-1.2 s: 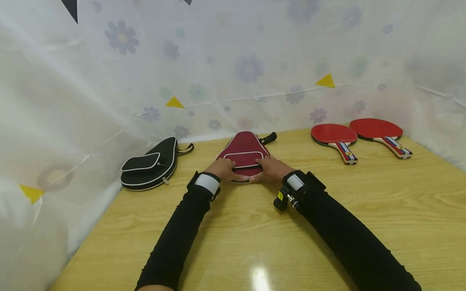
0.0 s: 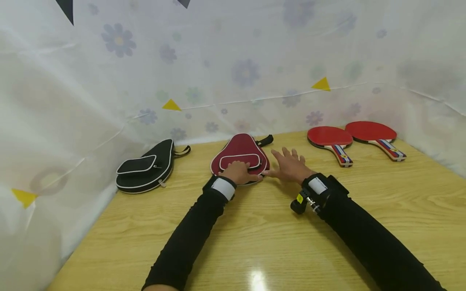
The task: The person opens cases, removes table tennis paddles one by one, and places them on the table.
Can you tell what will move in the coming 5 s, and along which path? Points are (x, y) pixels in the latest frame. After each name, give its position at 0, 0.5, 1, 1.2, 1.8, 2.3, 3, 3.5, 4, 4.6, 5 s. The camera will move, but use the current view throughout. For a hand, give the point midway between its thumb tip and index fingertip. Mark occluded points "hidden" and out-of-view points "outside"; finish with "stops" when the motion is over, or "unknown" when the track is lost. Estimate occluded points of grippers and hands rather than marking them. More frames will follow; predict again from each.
maroon paddle case: (240, 158) (230, 158) (224, 158) (223, 158) (221, 158) (220, 159) (215, 158) (212, 159) (209, 159) (205, 160) (200, 160)
left hand: (258, 170) (247, 170) (241, 171) (239, 171) (237, 171) (237, 171) (231, 172) unknown

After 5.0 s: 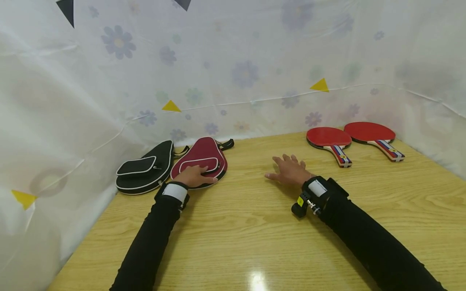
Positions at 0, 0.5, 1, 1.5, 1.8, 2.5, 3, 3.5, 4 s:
black paddle case: (149, 167) (149, 167) (148, 166) (148, 165) (145, 158) (168, 140) (207, 145) (251, 157) (255, 164)

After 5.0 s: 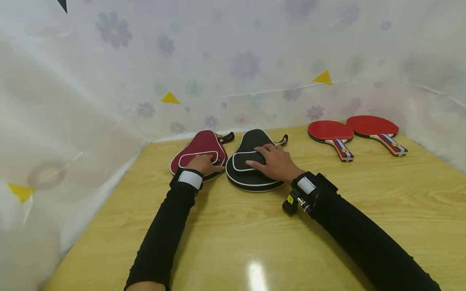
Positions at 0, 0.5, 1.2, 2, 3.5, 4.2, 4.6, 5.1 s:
maroon paddle case: (200, 154) (199, 154) (191, 154) (182, 156) (167, 157) (164, 158) (161, 158) (157, 158)
left hand: (220, 162) (218, 162) (209, 163) (199, 163) (184, 165) (181, 165) (177, 165) (174, 165)

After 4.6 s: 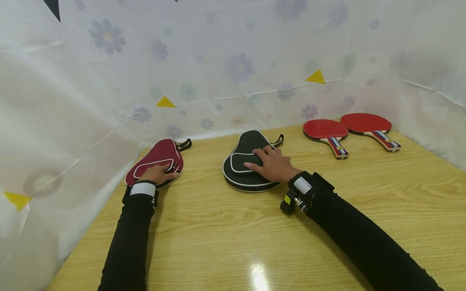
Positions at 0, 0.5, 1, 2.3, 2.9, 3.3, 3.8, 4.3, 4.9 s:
maroon paddle case: (157, 162) (154, 162) (149, 162) (146, 165) stops
left hand: (175, 168) (171, 169) (166, 169) (186, 163) (253, 164) (251, 165) (244, 165) (239, 162) (229, 160)

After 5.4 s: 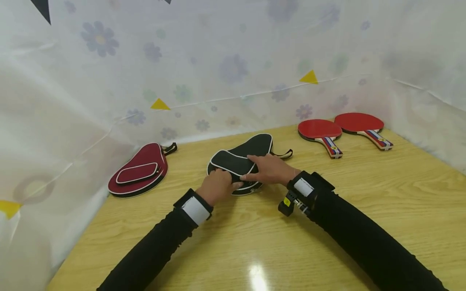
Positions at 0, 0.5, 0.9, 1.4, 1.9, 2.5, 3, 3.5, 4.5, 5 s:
black paddle case: (240, 162) (243, 161) (243, 161) (245, 161) (248, 162) (246, 163) (247, 163) (250, 161) (249, 159) (247, 159)
left hand: (235, 189) (235, 187) (229, 184) (230, 177) (228, 176) (227, 173) (228, 169) (228, 166) (220, 166) (226, 190)
right hand: (248, 167) (248, 167) (245, 168) (246, 170) (244, 170) (256, 152) (261, 152) (262, 153) (262, 154) (238, 152)

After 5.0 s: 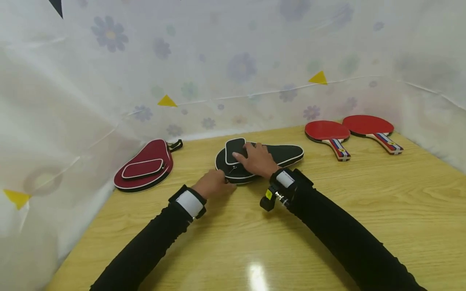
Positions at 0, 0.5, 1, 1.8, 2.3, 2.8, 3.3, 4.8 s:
right hand: (244, 151) (234, 155) (237, 157) (242, 159) (240, 160) (241, 156) (246, 158) (234, 159)

